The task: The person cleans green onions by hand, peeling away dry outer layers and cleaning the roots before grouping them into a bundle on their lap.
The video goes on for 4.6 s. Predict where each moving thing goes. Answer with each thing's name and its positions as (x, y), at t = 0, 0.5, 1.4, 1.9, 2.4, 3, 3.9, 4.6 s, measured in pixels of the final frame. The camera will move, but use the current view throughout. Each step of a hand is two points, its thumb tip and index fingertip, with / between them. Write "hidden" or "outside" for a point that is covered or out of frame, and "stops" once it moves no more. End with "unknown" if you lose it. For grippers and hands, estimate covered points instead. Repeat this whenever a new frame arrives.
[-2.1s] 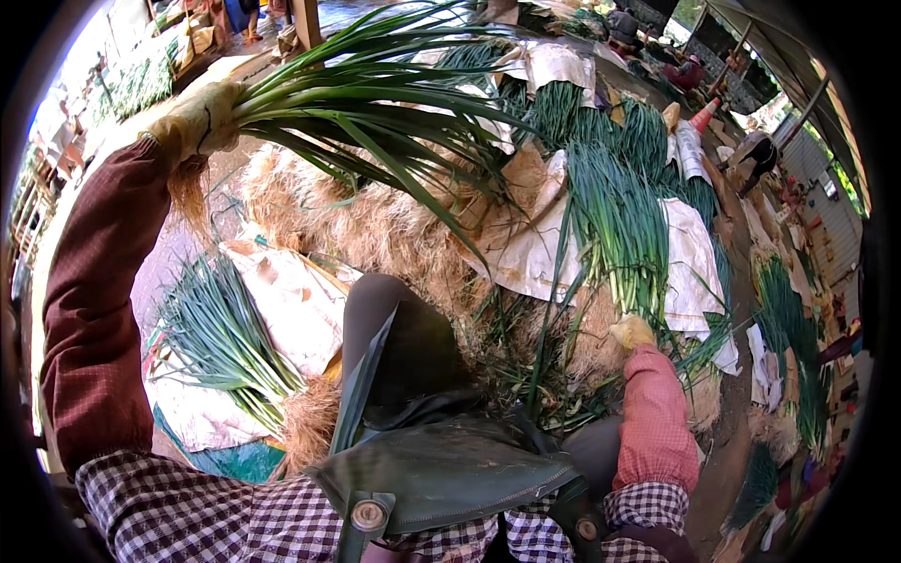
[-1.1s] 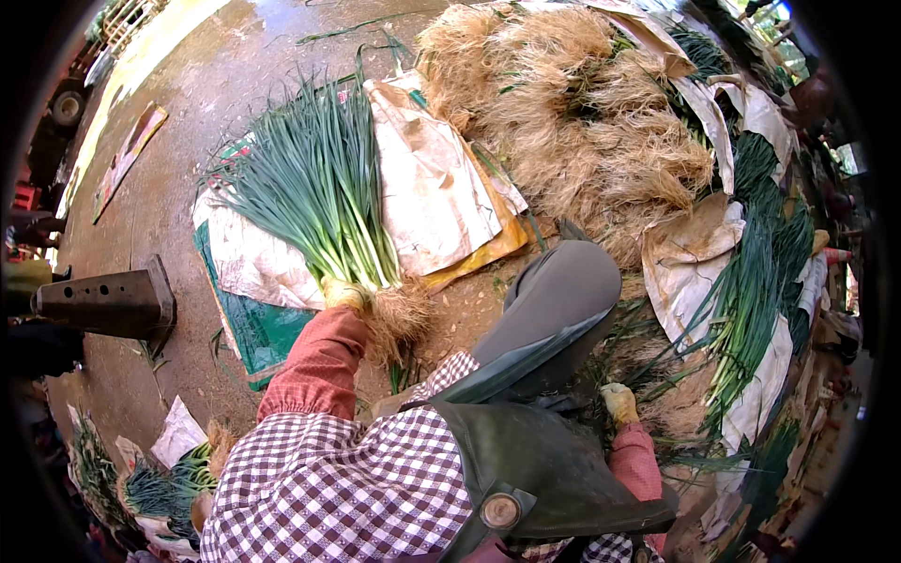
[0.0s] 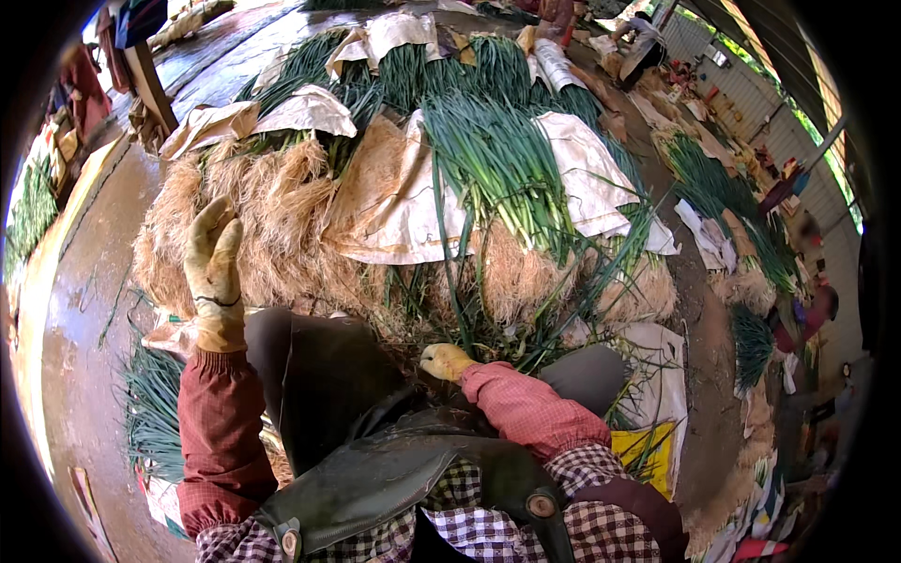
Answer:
bunch of green onions: hidden (500, 190) (455, 203) (465, 209) (474, 227) (486, 232) (468, 223) (469, 225)
left hand: (238, 237)/(224, 214) (479, 279)/(480, 273) (450, 286)/(451, 290) (458, 310)/(463, 315) (474, 320)/(467, 322) (469, 312)/(476, 323) (465, 308)/(464, 315) (465, 299)/(470, 301)
right hand: (426, 356)/(429, 353) (516, 259)/(521, 255) (615, 301)/(615, 296) (479, 279)/(467, 281) (503, 261)/(490, 264) (477, 270)/(468, 276) (469, 285)/(469, 283) (487, 293)/(482, 295)

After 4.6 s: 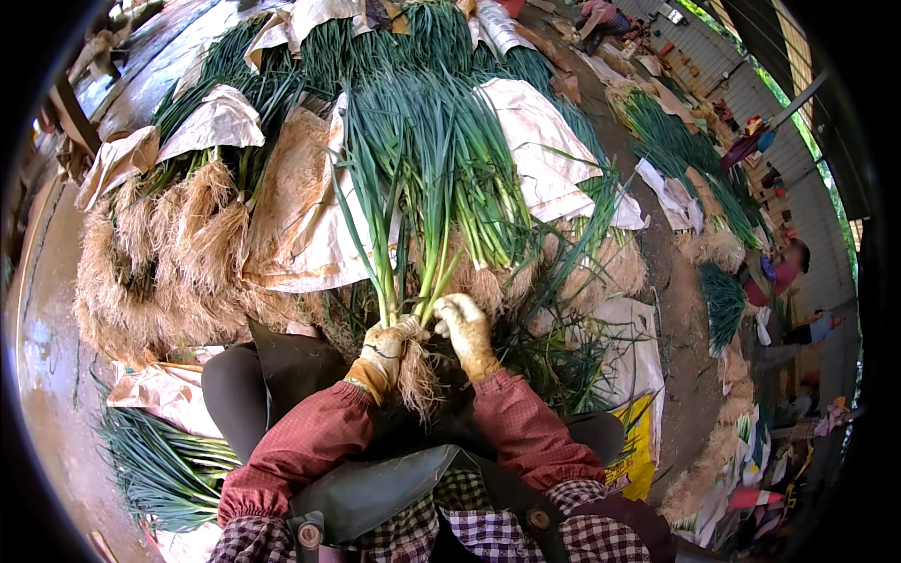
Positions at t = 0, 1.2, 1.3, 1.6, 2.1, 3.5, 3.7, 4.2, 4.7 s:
bunch of green onions: (405, 232) (398, 246) (400, 245) (412, 228) (410, 235) (412, 255) (394, 257) (406, 247) (361, 245)
left hand: (411, 319)/(417, 318) (409, 314)/(426, 335) (403, 308)/(426, 331) (397, 300)/(419, 316) (416, 317)/(420, 322) (431, 355)/(439, 343) (420, 345)/(424, 338) (426, 343)/(424, 339) (408, 322)/(415, 321)
right hand: (434, 310)/(430, 310) (450, 363)/(455, 348) (453, 362)/(459, 344) (404, 337)/(402, 333) (543, 374)/(545, 369) (455, 268)/(437, 271) (420, 309)/(410, 308) (437, 302)/(433, 305) (468, 275)/(463, 275)

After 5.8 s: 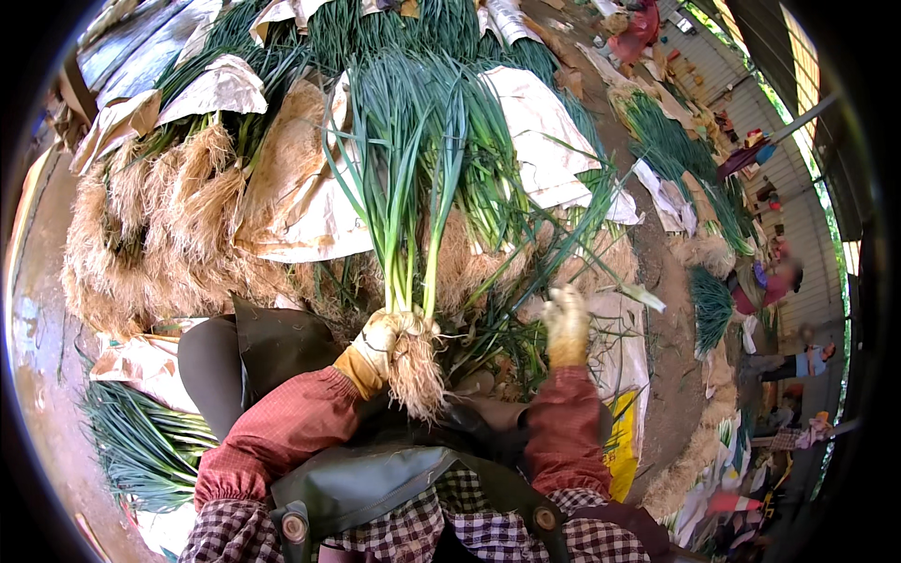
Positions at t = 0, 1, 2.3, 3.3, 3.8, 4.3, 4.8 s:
left hand: (419, 327)/(424, 320) (421, 331)/(424, 330) (403, 308)/(415, 299) (402, 316)/(407, 310) (407, 325)/(421, 303) (416, 326)/(419, 317) (405, 342)/(410, 336)
right hand: (555, 289)/(553, 282) (432, 298)/(427, 297) (419, 280)/(416, 273) (426, 294)/(425, 290) (484, 298)/(495, 292) (421, 281)/(415, 288) (404, 326)/(397, 328)

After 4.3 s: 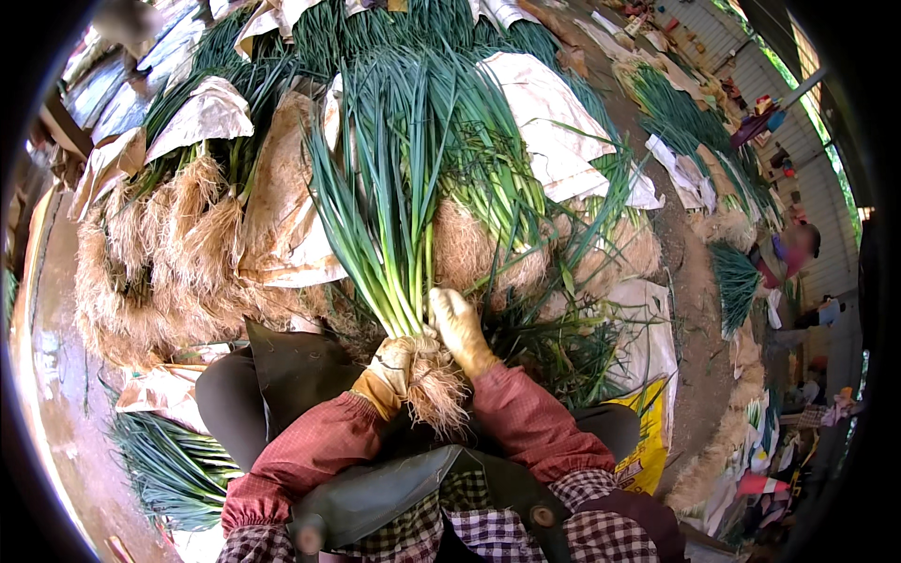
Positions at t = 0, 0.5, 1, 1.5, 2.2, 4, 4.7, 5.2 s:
bunch of green onions: (394, 239) (395, 239) (381, 230) (364, 234) (360, 240) (387, 248) stops
left hand: (431, 342)/(433, 331) (422, 356)/(427, 350) (413, 336)/(423, 314) (413, 332)/(418, 324) (395, 345)/(417, 318) (416, 350)/(416, 345) (410, 346)/(416, 337) (419, 354)/(425, 348)
right hand: (433, 293)/(427, 300) (422, 337)/(414, 338) (511, 259)/(542, 235) (460, 345)/(464, 333) (613, 146)/(610, 143) (416, 324)/(413, 322) (420, 302)/(413, 302) (411, 318)/(412, 311)

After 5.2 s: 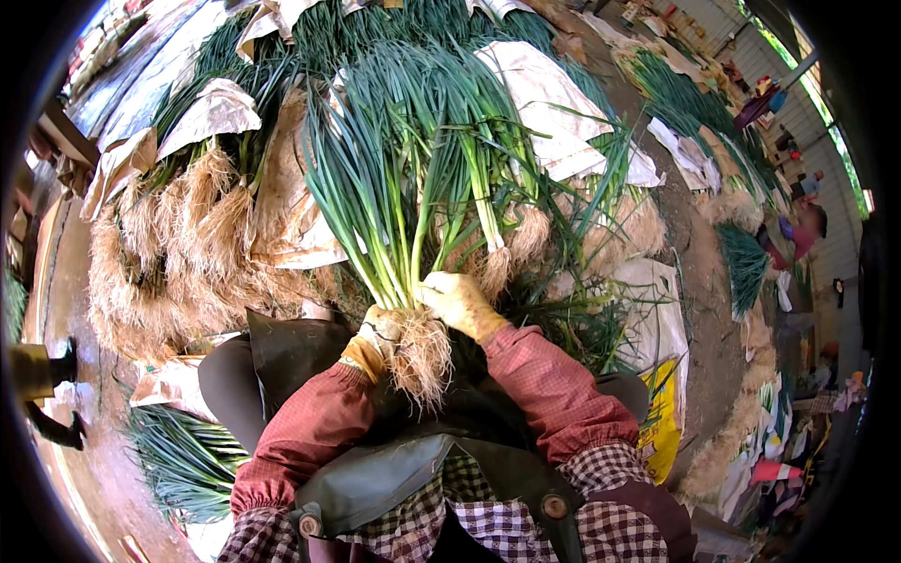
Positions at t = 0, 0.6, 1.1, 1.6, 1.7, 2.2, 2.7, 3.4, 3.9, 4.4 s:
bunch of green onions: (394, 228) (396, 227) (384, 238) (381, 232) (378, 235) (420, 220) (400, 228) (396, 230) (398, 224) (393, 230)
left hand: (426, 331)/(432, 325) (427, 309)/(428, 310) (418, 325)/(433, 317) (417, 315)/(424, 315) (413, 315)/(422, 317) (444, 338)/(462, 321) (429, 339)/(443, 324) (428, 328)/(437, 316) (434, 321)/(441, 307) (429, 319)/(441, 306)
right hand: (417, 294)/(418, 289) (561, 302)/(564, 293) (426, 282)/(424, 288) (419, 288)/(423, 291) (423, 283)/(423, 287) (507, 115)/(508, 121) (561, 279)/(581, 258) (448, 302)/(444, 307) (435, 289)/(430, 288) (468, 246)/(463, 252)

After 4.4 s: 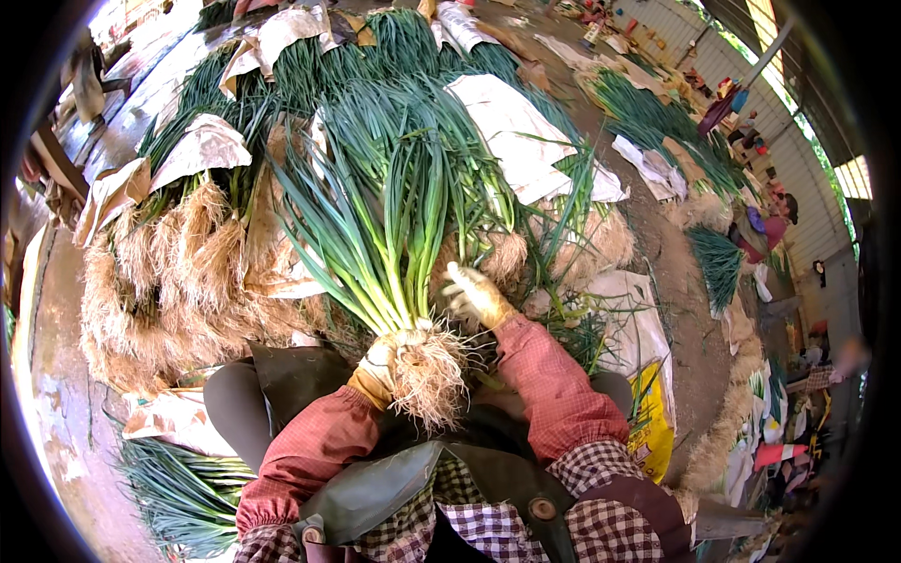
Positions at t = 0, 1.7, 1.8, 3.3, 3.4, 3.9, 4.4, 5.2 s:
bunch of green onions: (383, 256) (381, 257) (384, 257) (342, 310) (340, 311) (346, 316) (352, 327) (269, 310)
left hand: (420, 337)/(430, 325) (413, 338)/(420, 326) (418, 342)/(426, 328) (317, 433)/(340, 393) (318, 430)/(342, 390) (336, 427)/(349, 404) (356, 459)/(366, 424) (310, 441)/(323, 412)
right hand: (451, 270)/(446, 277) (429, 301)/(421, 312) (434, 298)/(425, 309) (556, 329)/(554, 315) (547, 336)/(544, 322) (433, 278)/(431, 270) (500, 236)/(499, 211) (606, 342)/(605, 335)

